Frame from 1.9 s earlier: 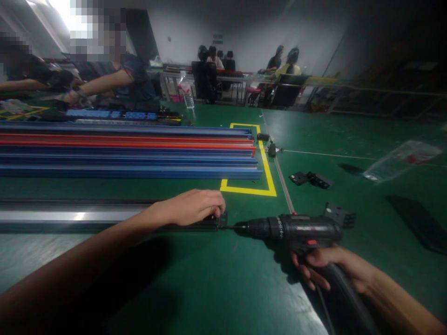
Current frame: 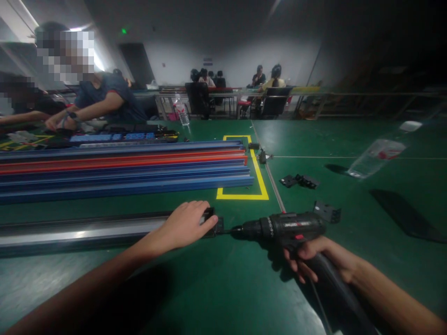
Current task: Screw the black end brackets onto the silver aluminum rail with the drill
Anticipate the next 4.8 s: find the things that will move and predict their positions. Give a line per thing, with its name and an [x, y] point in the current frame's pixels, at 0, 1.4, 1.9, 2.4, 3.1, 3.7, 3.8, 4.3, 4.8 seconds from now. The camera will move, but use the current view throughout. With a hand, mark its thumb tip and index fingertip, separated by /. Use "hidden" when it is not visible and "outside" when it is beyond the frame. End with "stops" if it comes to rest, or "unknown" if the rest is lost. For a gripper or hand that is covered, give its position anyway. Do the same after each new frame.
black cordless drill: [295, 231] [325, 212] [317, 223] [313, 236] [296, 244] stops
silver aluminum rail with black end bracket: [101, 234] [88, 233] stops
small screw: hidden hidden hidden [212, 197] [204, 222] [202, 223] [202, 224] [196, 223] [196, 225]
left hand: [218, 217]/[210, 215] [252, 194]/[252, 188] [256, 189]/[255, 188] [214, 190]/[212, 194] [205, 216]/[204, 217] [202, 218]/[203, 220] [201, 219]/[202, 222] [199, 220]/[199, 224] [199, 221]/[200, 227]
right hand: [303, 256]/[288, 257] [323, 228]/[306, 219] [317, 238]/[299, 228] [318, 266]/[294, 256] [305, 276]/[283, 272] [304, 273]/[283, 272] [304, 274]/[283, 273] [301, 275]/[283, 273] [305, 276]/[283, 275]

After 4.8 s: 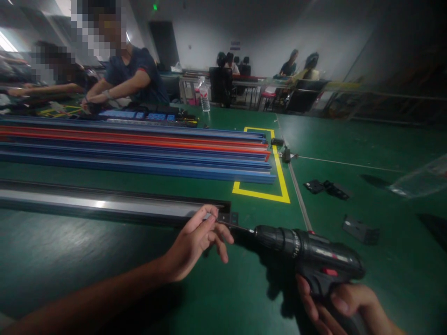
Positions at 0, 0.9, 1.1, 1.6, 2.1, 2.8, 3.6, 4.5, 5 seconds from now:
black cordless drill: [323, 261] [322, 261] [322, 261] [321, 261] [322, 260] [321, 260] [340, 241] [325, 243] [324, 243]
silver aluminum rail with black end bracket: [110, 205] [110, 205] [110, 205] [110, 205] [110, 205] [110, 205] [127, 209] [127, 217] [112, 213]
small screw: [212, 219] [211, 220] [211, 220] [211, 221] [210, 221] [212, 220] [245, 189] [231, 214] hidden
left hand: [216, 215]/[215, 221] [215, 217]/[215, 223] [216, 216]/[217, 224] [215, 216]/[217, 222] [216, 218]/[216, 226] [215, 217]/[218, 218] [220, 234]/[230, 211] [225, 251]/[229, 220] [224, 252]/[232, 219]
right hand: [332, 302]/[304, 293] [332, 302]/[303, 288] [333, 302]/[303, 290] [333, 303]/[303, 291] [333, 301]/[303, 290] [331, 302]/[300, 290] [338, 267]/[316, 255] [332, 272]/[308, 264] [336, 276]/[309, 268]

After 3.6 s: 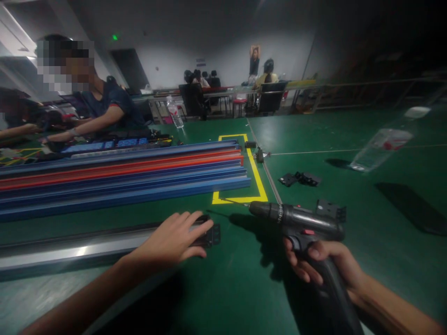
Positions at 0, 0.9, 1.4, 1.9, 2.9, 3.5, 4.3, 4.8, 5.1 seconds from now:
black cordless drill: [306, 228] [298, 233] stops
silver aluminum rail with black end bracket: [98, 249] [101, 252] [69, 255] [60, 260] [91, 252] [95, 251] [90, 252] [97, 252] [98, 252]
small screw: [218, 198] [212, 226] hidden hidden hidden hidden hidden hidden hidden
left hand: [204, 249]/[212, 223] [209, 267]/[211, 233] stops
right hand: [308, 254]/[289, 247] [308, 259]/[287, 257] [312, 262]/[290, 261] unknown

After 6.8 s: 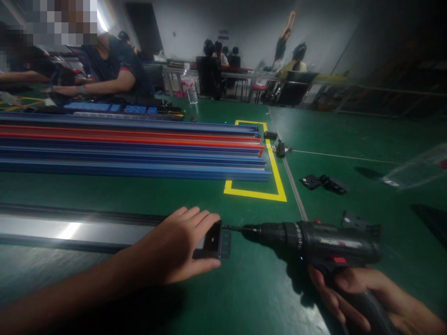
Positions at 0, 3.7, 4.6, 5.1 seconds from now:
silver aluminum rail with black end bracket: [101, 232] [75, 232] [95, 232] [94, 234]

